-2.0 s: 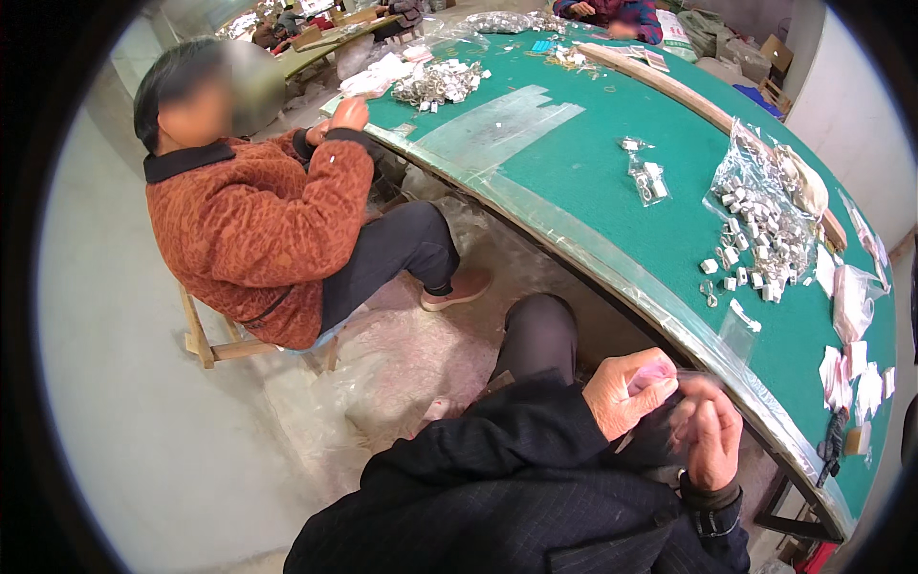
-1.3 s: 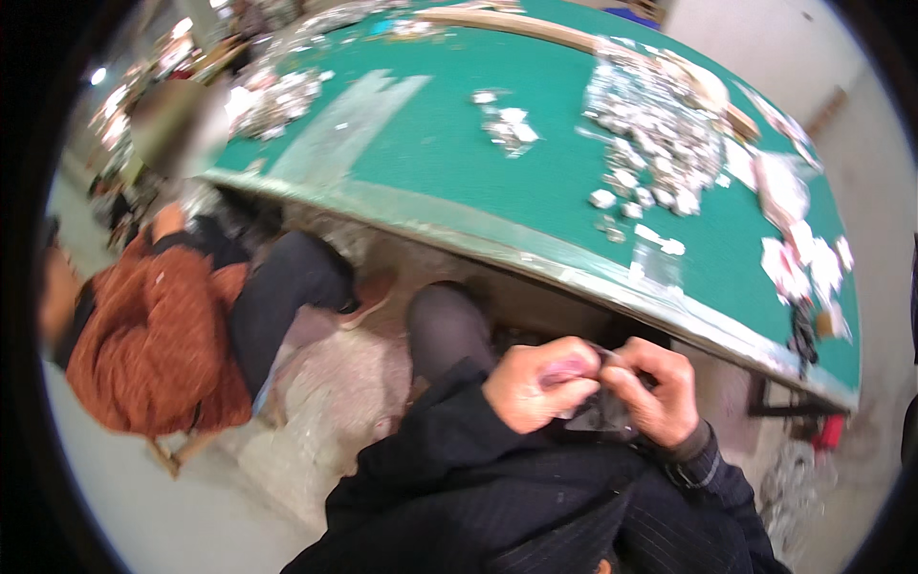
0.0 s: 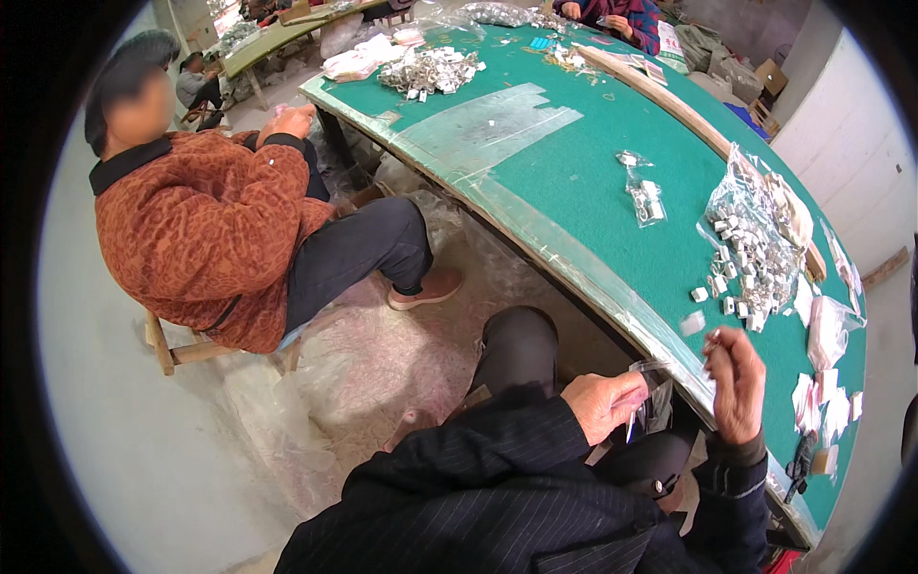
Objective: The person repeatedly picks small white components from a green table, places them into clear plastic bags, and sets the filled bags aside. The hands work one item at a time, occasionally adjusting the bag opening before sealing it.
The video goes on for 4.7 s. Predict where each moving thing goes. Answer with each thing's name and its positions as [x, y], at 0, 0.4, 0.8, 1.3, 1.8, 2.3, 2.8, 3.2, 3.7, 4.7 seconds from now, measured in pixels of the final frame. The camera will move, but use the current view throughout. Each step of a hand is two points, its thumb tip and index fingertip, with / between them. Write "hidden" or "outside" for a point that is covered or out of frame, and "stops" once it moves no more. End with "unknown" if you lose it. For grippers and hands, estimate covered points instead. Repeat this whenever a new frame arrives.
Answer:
stack of pink paper slips: [631, 395] [650, 433] [652, 461] [653, 449] [643, 445] [648, 440] [646, 436] [644, 440] [645, 425] [637, 430]
small clear plastic bag: [648, 397] [673, 425] [680, 462] [673, 468] [658, 462] [661, 463] [663, 455] [667, 459] [668, 453] [661, 459]
small white padlock with keys: [693, 323] [685, 437] [681, 479] [683, 468] [679, 465] [671, 475] [675, 476] [680, 481] [686, 468] [680, 473]
left hand: [638, 402]/[637, 395] [656, 434]/[657, 428] [659, 463]/[673, 448] [657, 466]/[667, 444] [646, 461]/[653, 448] [662, 459]/[658, 444] [663, 450]/[661, 441] [663, 458]/[669, 447] [671, 443]/[661, 443] [653, 446]/[658, 436]
right hand: [715, 353]/[711, 346] [686, 465]/[687, 452] [686, 481]/[686, 470] [691, 461]/[696, 453] [680, 465]/[679, 450] [678, 451]/[689, 441] [686, 445]/[700, 426] [684, 441]/[699, 422] [681, 434]/[691, 417] [678, 445]/[674, 431]

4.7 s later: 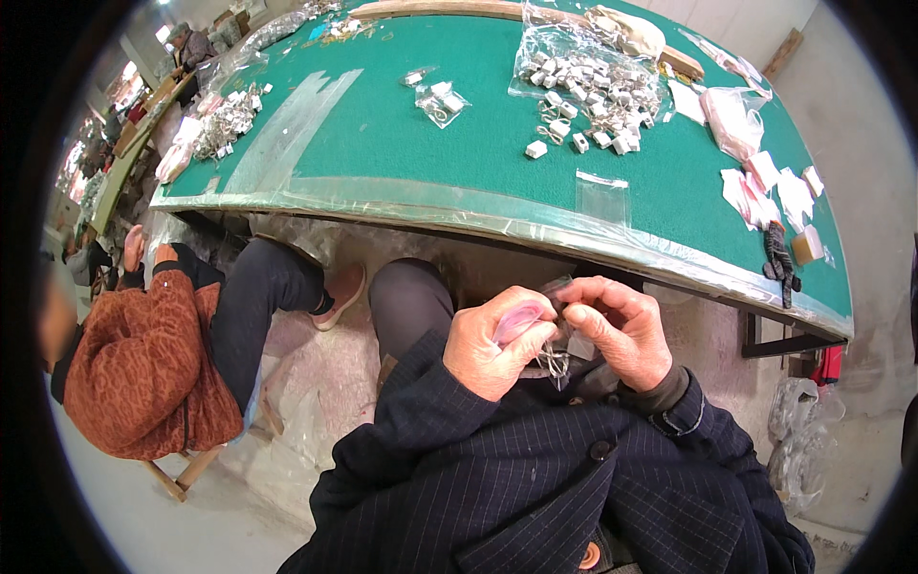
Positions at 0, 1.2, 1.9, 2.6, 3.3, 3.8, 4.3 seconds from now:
stack of pink paper slips: [518, 320] [344, 317] [480, 313] [469, 302] [446, 204] [447, 125] [392, 104]
small clear plastic bag: [565, 337] [538, 341] [545, 339] [539, 332] [500, 237] [445, 109] [408, 104]
small white padlock with keys: [579, 346] [566, 355] [564, 360] [547, 343] [513, 243] [453, 152] [415, 99]
small clear plastic bag: [602, 199] [602, 199] [602, 199] [602, 199] [602, 199] [605, 201] [665, 204]
small clear plastic bag: hidden hidden hidden hidden hidden [605, 199] [666, 201]
left hand: [547, 328]/[547, 314] [389, 314]/[390, 312] [520, 319]/[528, 302] [515, 310]/[516, 320] [478, 219]/[482, 215] [446, 133]/[448, 110] [404, 105]/[403, 94]
right hand: [574, 313]/[564, 300] [565, 313]/[552, 308] [568, 320]/[568, 307] [610, 279]/[572, 286] [588, 245]/[579, 230] [607, 235]/[612, 224] [670, 227]/[672, 220]

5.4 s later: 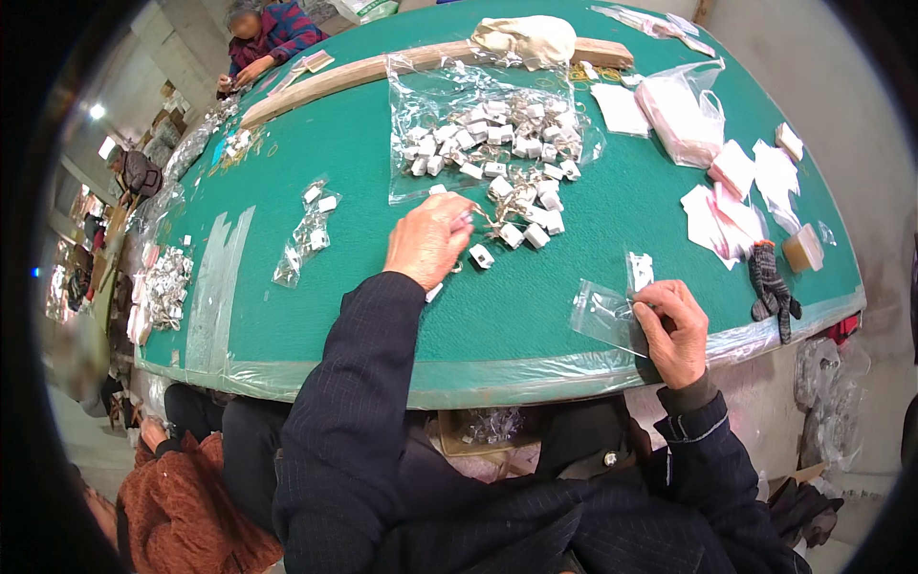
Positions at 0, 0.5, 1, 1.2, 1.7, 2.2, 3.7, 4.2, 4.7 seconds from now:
stack of pink paper slips: [462, 222] [588, 358] [537, 320] [518, 305] [491, 417] [457, 484] [430, 438] [432, 440] [477, 480]
small clear plastic bag: [605, 316] [539, 318] [552, 321] [557, 319] [555, 408] [498, 489] [461, 432] [459, 431] [496, 467]
small clear plastic bag: [640, 276] [652, 274] [669, 272] [690, 261] [695, 266] stops
small white padlock with keys: [511, 235] [511, 235] [511, 235] [511, 235] [511, 235] [511, 235] hidden [437, 291] [499, 485]
left hand: [467, 229]/[468, 209] [578, 352]/[596, 329] [524, 326]/[505, 306] [521, 319]/[508, 302] [516, 426]/[509, 414] [492, 495]/[485, 456] [447, 438]/[449, 436] [448, 441]/[449, 435] [481, 474]/[482, 466]
right hand: [641, 309]/[643, 301] [655, 298]/[660, 292] [671, 288]/[674, 285] [661, 294]/[665, 285] [587, 416]/[583, 388] [503, 487]/[505, 479] [483, 216]/[484, 200] [476, 302]/[462, 291] [538, 478]/[512, 480]

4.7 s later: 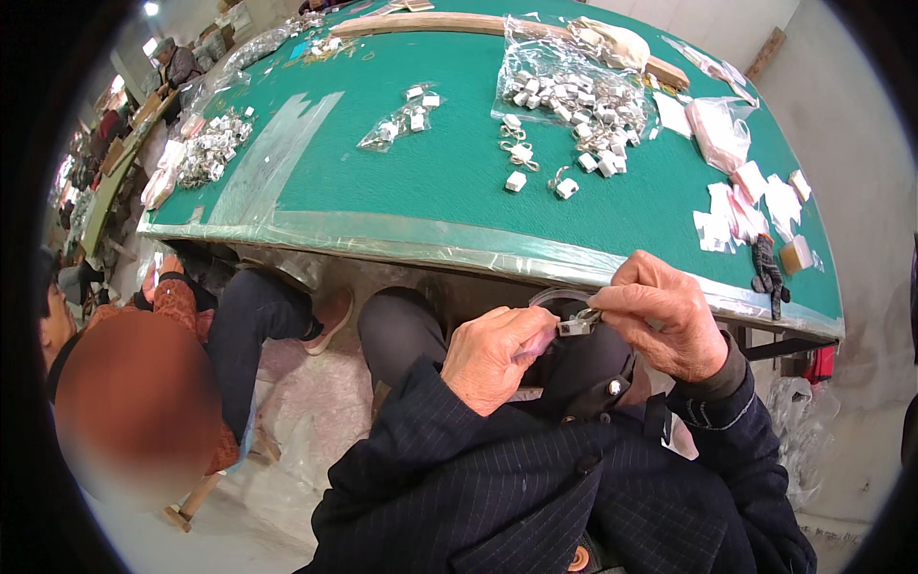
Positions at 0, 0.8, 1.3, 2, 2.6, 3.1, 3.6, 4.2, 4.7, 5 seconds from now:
stack of pink paper slips: [535, 343] [557, 381] [557, 367] [532, 354] [526, 348] [540, 361] [531, 353] [558, 392] [327, 388] [314, 359]
small clear plastic bag: [562, 323] [588, 379] [580, 392] [572, 357] [556, 359] [573, 368] [570, 363] [571, 414] [549, 385] [694, 354]
small white padlock with keys: [575, 326] [597, 375] [582, 403] [589, 382] [568, 381] [583, 386] [584, 377] [581, 411] [574, 399] [700, 362]
left hand: [540, 337]/[546, 325] [575, 383]/[569, 375] [580, 380]/[571, 372] [566, 365]/[567, 352] [557, 356]/[549, 356] [566, 372]/[564, 368] [558, 358]/[557, 357] [546, 369]/[553, 350] [326, 381]/[326, 377] [313, 340]/[309, 345]
right hand: [613, 318]/[601, 303] [602, 368]/[608, 349] [596, 374]/[597, 361] [594, 332]/[592, 313] [573, 350]/[576, 325] [590, 334]/[581, 333] [591, 340]/[584, 336] [565, 375]/[558, 358] [575, 361]/[564, 349] [723, 340]/[716, 331]

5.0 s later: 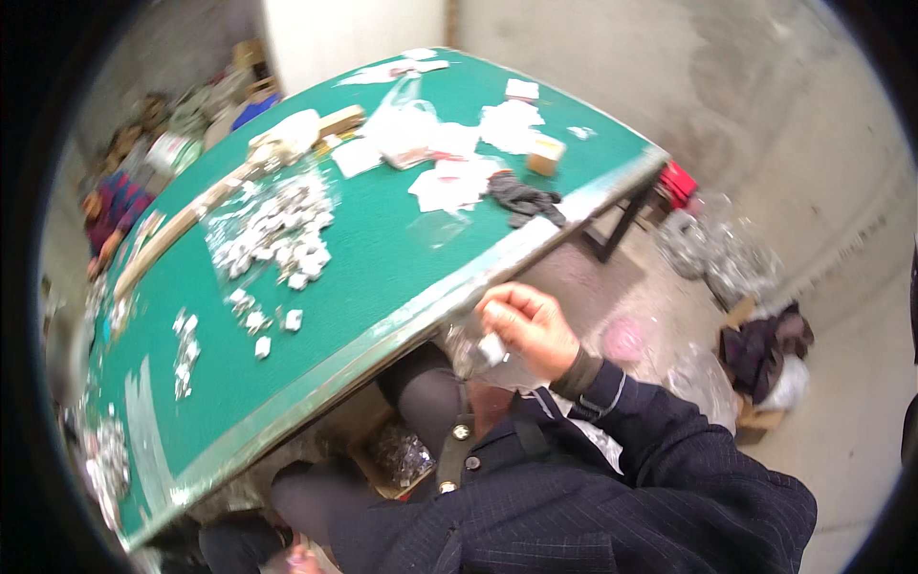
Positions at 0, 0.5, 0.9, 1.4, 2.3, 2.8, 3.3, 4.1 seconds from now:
stack of pink paper slips: [298, 554] [316, 547] [330, 544] [333, 546] [364, 500] [349, 486] [316, 511] [310, 478]
small clear plastic bag: [479, 349] [689, 250] hidden hidden hidden [543, 273] [368, 486] [360, 465]
small white padlock with keys: [492, 349] hidden hidden hidden hidden [558, 282] [396, 491] [372, 464]
left hand: [285, 542]/[287, 547] [329, 542]/[329, 535] [344, 539]/[344, 541] [351, 546]/[355, 529] [379, 498]/[396, 495] [379, 485]/[380, 471] [343, 502]/[340, 473] [328, 463]/[334, 459]
right hand: [493, 314]/[484, 311] [707, 247]/[704, 248] [582, 272]/[579, 261] [645, 254]/[647, 244] [666, 240]/[667, 235] [570, 249]/[556, 238] [362, 460]/[355, 451] [362, 400]/[351, 415]

